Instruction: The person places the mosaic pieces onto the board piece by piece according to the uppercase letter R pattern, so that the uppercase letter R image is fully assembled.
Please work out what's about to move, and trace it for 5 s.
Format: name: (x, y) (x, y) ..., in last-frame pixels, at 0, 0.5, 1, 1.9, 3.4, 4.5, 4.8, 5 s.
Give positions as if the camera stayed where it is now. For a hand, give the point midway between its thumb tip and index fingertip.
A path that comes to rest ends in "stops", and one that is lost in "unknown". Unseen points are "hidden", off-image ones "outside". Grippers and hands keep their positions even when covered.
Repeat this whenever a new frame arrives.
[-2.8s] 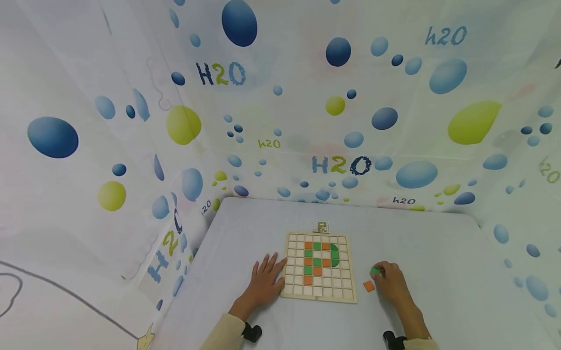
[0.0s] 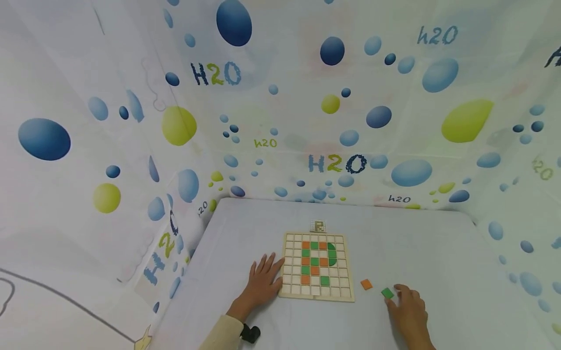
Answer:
green square mosaic tile: (387, 294) (378, 296) (369, 301) (315, 289) (307, 289) stops
right hand: (383, 293) (371, 297) (359, 304) (305, 292) (298, 293) (357, 282) stops

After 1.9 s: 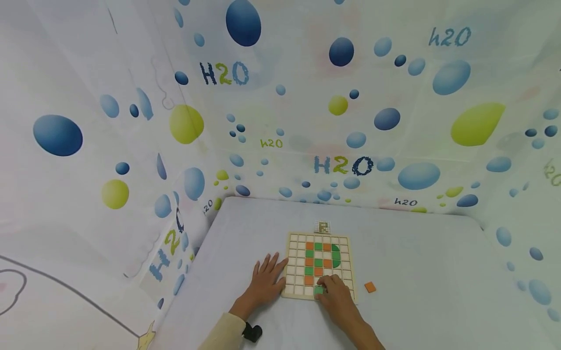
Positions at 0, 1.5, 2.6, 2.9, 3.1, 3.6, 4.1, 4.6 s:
orange square mosaic tile: (371, 287) (371, 287) (371, 284) (369, 286) (369, 286) (358, 294) (341, 296) (339, 294)
right hand: (309, 293) (301, 294) (361, 284) (360, 287) (360, 287) (350, 294) (331, 297) (330, 298)

